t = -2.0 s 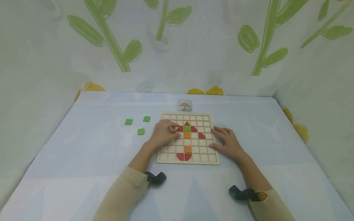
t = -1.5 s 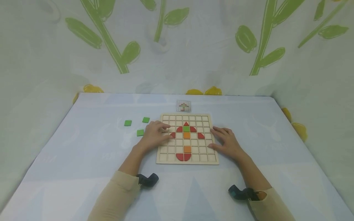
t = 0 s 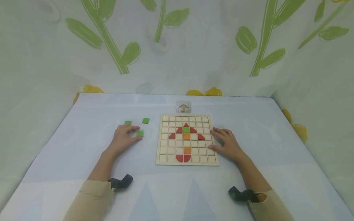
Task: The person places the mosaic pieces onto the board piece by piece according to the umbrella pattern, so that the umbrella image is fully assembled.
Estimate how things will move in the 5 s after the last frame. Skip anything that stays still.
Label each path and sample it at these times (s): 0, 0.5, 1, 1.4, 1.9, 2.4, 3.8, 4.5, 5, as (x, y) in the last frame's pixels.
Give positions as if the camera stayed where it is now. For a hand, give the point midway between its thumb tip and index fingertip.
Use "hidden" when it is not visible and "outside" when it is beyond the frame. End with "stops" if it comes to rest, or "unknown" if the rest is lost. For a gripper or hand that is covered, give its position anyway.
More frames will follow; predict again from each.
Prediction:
green square tile: (140, 133) (140, 133) (144, 133) (150, 133) (155, 134) (162, 135) (175, 139) (183, 138) (192, 136)
left hand: (138, 133) (139, 134) (142, 134) (148, 134) (155, 135) (162, 136) (175, 140) (183, 139) (191, 138)

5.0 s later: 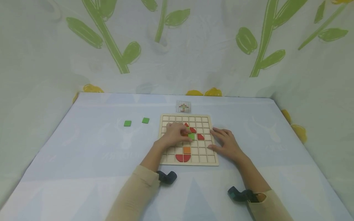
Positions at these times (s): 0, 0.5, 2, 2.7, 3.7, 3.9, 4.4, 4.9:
left hand: (191, 138) (194, 137) (192, 136) (186, 136) (169, 135) (166, 134) (157, 133) (147, 130)

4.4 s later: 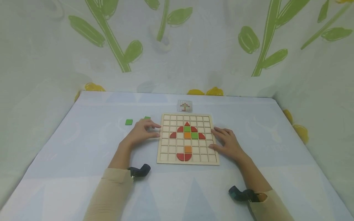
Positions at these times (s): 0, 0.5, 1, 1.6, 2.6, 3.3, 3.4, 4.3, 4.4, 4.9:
green square tile: (129, 122) (129, 122) (129, 122) (129, 122) (132, 124) (136, 125) (138, 125) (151, 127) (152, 127) (159, 127)
left hand: (159, 132) (149, 129) (137, 127) (128, 124) (129, 124) (134, 125) (136, 125) (150, 128) (151, 128) (158, 128)

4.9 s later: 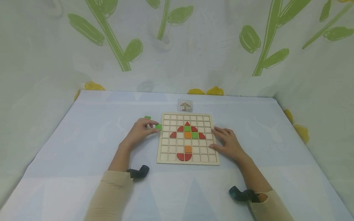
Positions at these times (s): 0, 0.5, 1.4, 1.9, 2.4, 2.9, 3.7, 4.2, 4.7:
green square tile: (159, 127) (166, 128) (177, 131) (180, 134) stops
left hand: (158, 128) (165, 129) (177, 132) (179, 134) (180, 135) (178, 135) (175, 132) (169, 130) (163, 131)

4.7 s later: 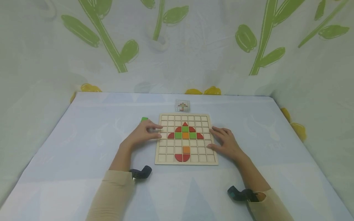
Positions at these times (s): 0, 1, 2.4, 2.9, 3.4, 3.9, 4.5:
green square tile: (144, 119) (144, 119) (144, 123) (147, 129) (149, 134) (154, 134) (159, 134)
left hand: (161, 132) (148, 125) (144, 124) (146, 130) (149, 135) (153, 136) (159, 136)

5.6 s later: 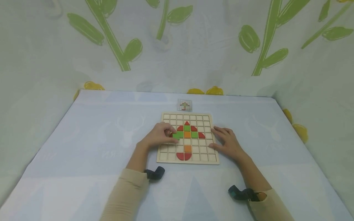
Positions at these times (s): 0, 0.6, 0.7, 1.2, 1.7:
green square tile: (176, 136) (183, 139) (184, 140) (187, 142) (188, 141)
left hand: (176, 138) (184, 142) (185, 143) (188, 144) (188, 143)

